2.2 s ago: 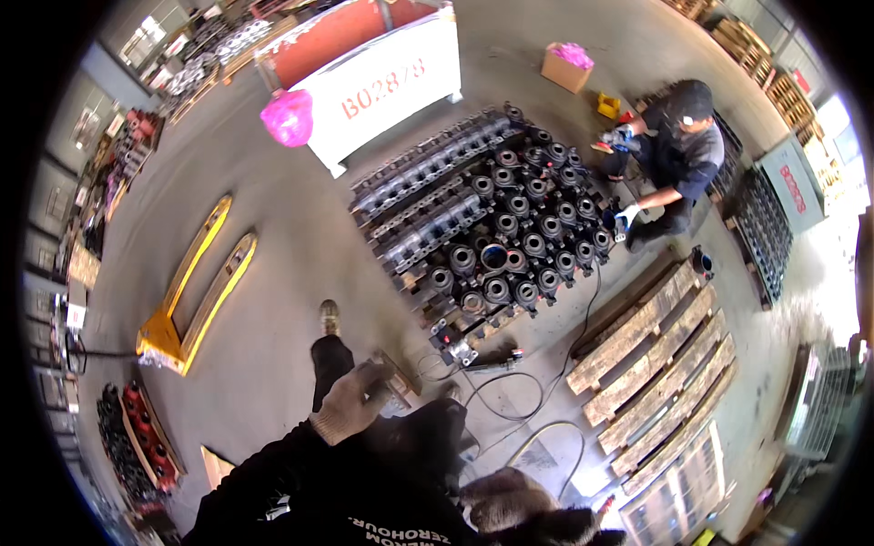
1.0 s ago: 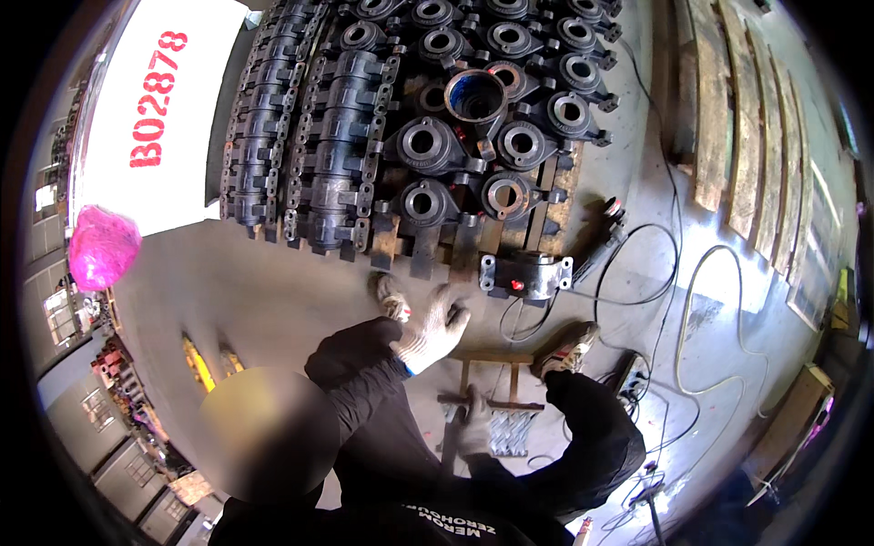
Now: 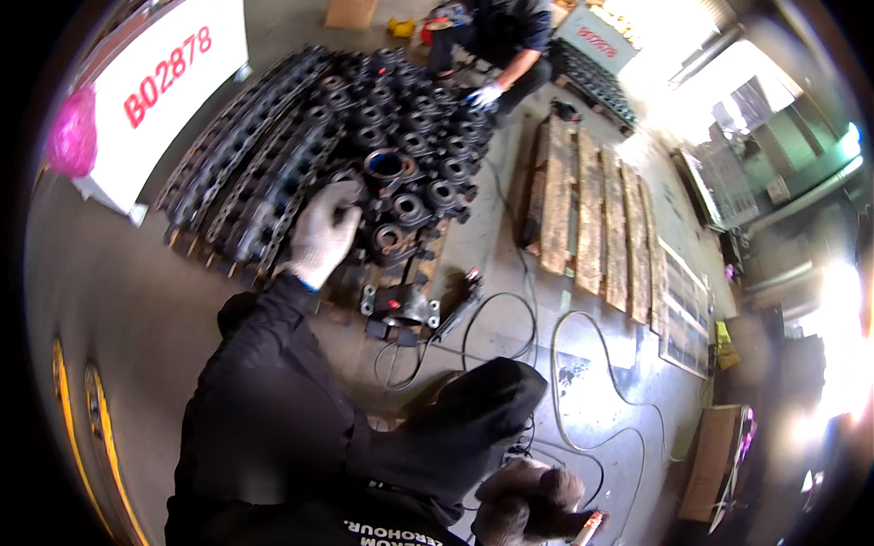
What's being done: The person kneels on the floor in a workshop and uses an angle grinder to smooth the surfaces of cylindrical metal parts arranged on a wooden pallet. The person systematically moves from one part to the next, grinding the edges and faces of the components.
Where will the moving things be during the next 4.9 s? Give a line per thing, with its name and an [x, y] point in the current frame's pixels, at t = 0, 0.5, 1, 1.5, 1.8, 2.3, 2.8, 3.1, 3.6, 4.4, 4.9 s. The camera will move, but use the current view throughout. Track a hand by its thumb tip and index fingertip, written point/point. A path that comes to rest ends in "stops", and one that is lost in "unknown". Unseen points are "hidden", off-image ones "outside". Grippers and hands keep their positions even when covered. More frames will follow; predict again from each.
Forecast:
cigarette: [587, 530] [563, 538] [571, 527] [473, 436] [449, 410] hidden hidden hidden hidden hidden hidden
left hand: [353, 209]/[354, 189] [291, 195]/[288, 177] [306, 194]/[304, 176] [316, 192]/[314, 173] [310, 196]/[309, 176] [338, 213]/[339, 192] [357, 222]/[358, 202] [352, 221]/[355, 199] [345, 224]/[345, 203] [359, 222]/[360, 201] [353, 224]/[354, 204]
right hand: [523, 493]/[524, 471] [476, 492]/[461, 465] [543, 432]/[569, 408] [501, 417]/[504, 415] [450, 412]/[455, 415] [452, 401]/[453, 403] unknown

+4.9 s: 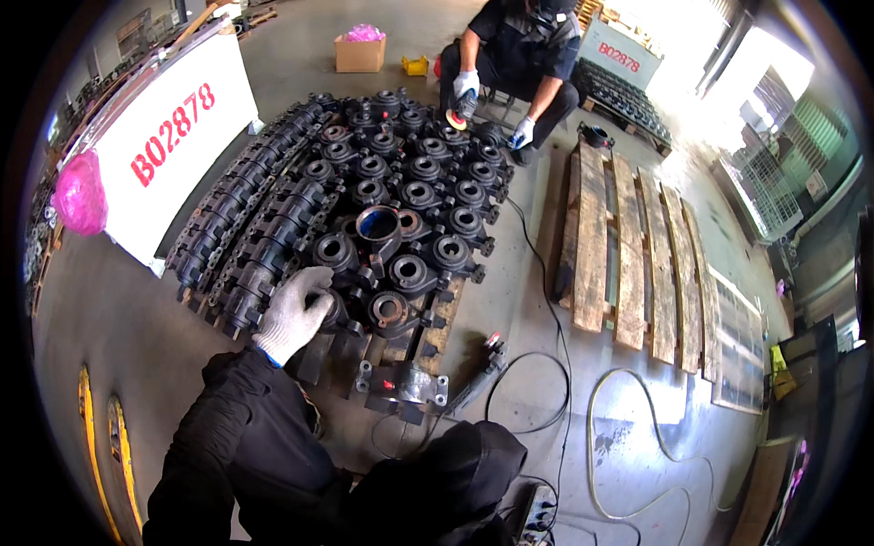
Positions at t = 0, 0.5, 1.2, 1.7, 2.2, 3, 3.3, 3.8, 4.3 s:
left hand: [330, 299]/[331, 276] [323, 281]/[319, 258] [265, 279]/[260, 255] [242, 289]/[240, 260] [248, 296]/[258, 267] [263, 312]/[267, 281] [271, 321]/[280, 309] [286, 316]/[286, 285] [324, 308]/[326, 275]

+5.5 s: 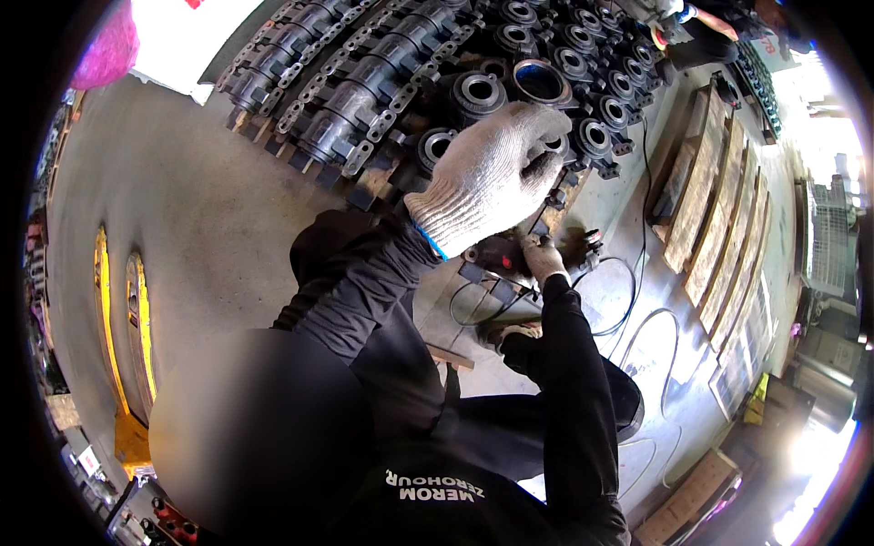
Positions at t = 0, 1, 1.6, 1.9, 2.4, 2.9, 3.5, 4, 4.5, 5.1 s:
angle grinder with red wheel: [583, 255] [583, 255] [583, 255] [583, 255] [583, 255] [583, 255] [592, 272] [638, 291] [604, 318] [577, 284]
black metal bearing housing with red cap: [507, 255] [508, 279] [493, 286] [492, 287] [510, 266] [530, 254] stops
left hand: [558, 158]/[565, 124] [568, 169]/[576, 133] [571, 169]/[576, 128] [564, 164]/[569, 122] [555, 154]/[560, 116] [567, 172]/[580, 136] [532, 183]/[546, 154] [567, 309]/[579, 266] [559, 353]/[549, 313] [562, 347]/[543, 318]
right hand: [521, 234]/[544, 235] [500, 294]/[528, 256] [484, 320]/[514, 263] [480, 322]/[498, 263] [507, 247]/[515, 255] [602, 284]/[618, 289] [562, 267]/[559, 271] [610, 273]/[616, 271] [595, 278]/[624, 277] [573, 265]/[604, 271]

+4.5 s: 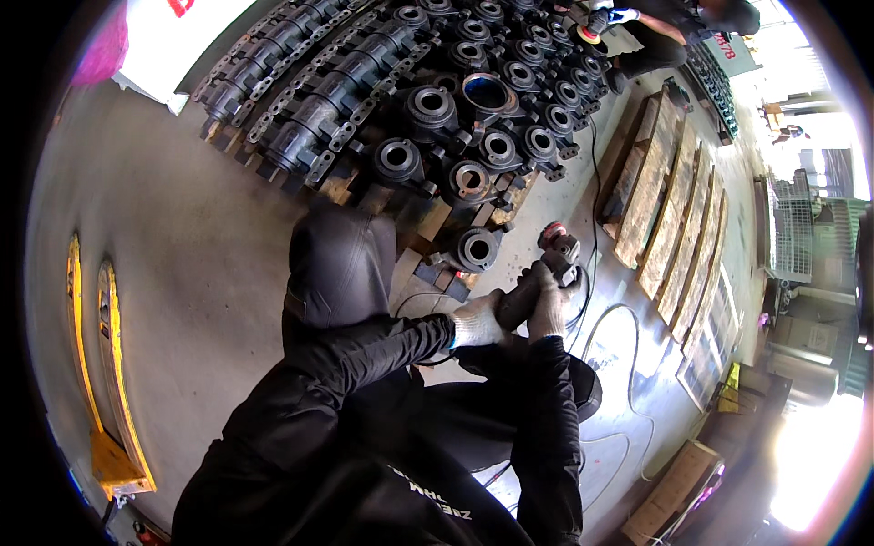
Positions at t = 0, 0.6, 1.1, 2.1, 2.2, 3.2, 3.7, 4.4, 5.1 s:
angle grinder with red wheel: [535, 284] [487, 214] [457, 187] [417, 187] [390, 183] [409, 231] [353, 266] [389, 132] [355, 123]
left hand: [510, 341]/[497, 305] [513, 337]/[493, 313] [523, 333]/[513, 321] [517, 326]/[509, 314] [516, 332]/[511, 316] [497, 350]/[493, 327] [494, 338]/[496, 323] [508, 289]/[491, 281] [499, 280]/[483, 273]
right hand: [536, 266]/[567, 266] [516, 258]/[548, 264] [502, 261]/[537, 257] [498, 254]/[538, 243] [500, 257]/[541, 248] [471, 277]/[519, 263] [469, 270]/[519, 256] [476, 221]/[513, 207] [472, 214]/[508, 201]

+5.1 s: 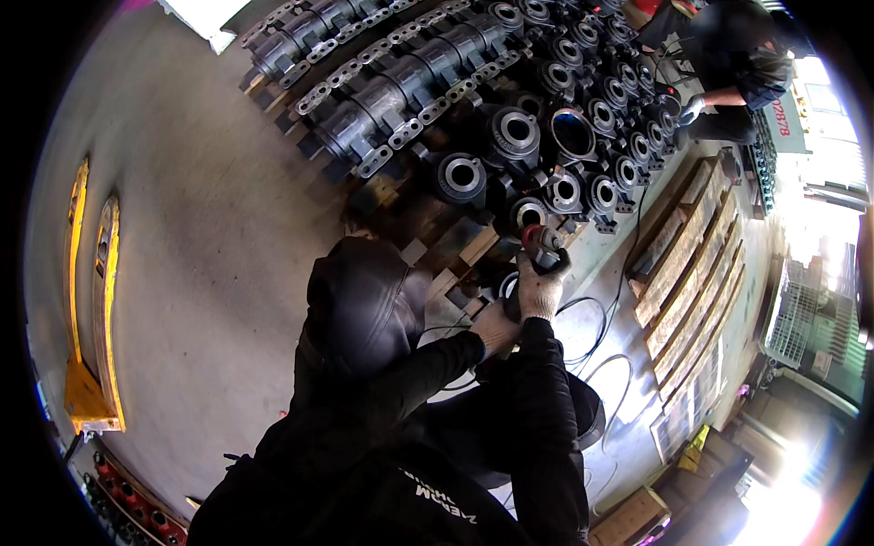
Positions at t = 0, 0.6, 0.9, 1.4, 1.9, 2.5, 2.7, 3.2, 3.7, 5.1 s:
angle grinder with red wheel: [534, 261] [533, 249] [534, 252] [543, 242] [547, 248] [540, 259] [526, 267] [512, 247] [542, 268] [550, 265]
left hand: [530, 325]/[514, 310] [534, 315]/[520, 300] [539, 318]/[524, 303] [549, 304]/[531, 284] [550, 315]/[529, 298] [544, 324]/[520, 304] [519, 335]/[512, 315] [505, 319]/[502, 303] [527, 324]/[517, 309] [533, 326]/[524, 310]
right hand: [522, 255]/[559, 249] [518, 247]/[556, 238] [520, 250]/[559, 241] [527, 235]/[563, 229] [535, 244]/[569, 242] [529, 252]/[565, 251] [514, 261]/[552, 256] [503, 247]/[544, 243] [537, 261]/[573, 263] [540, 257]/[577, 260]

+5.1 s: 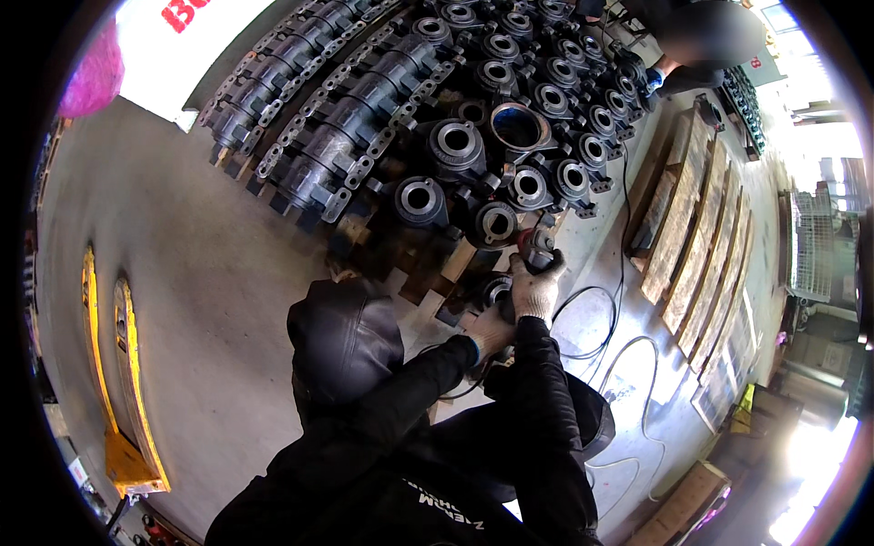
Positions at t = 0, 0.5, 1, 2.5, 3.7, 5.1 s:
angle grinder with red wheel: [530, 262] [532, 256] [530, 254] [561, 284] [627, 358] [634, 362]
black metal bearing housing with red cap: [496, 292] [496, 292] [496, 292] [496, 292] [475, 287] [469, 270]
left hand: [527, 327]/[517, 313] [533, 319]/[518, 307] [539, 319]/[517, 302] [543, 360]/[531, 326] [460, 317]/[443, 280] [447, 313]/[433, 291]
right hand: [516, 258]/[557, 250] [517, 252]/[557, 248] [516, 250]/[557, 242] [541, 279]/[591, 266] [670, 332]/[669, 328] [678, 338]/[678, 337]

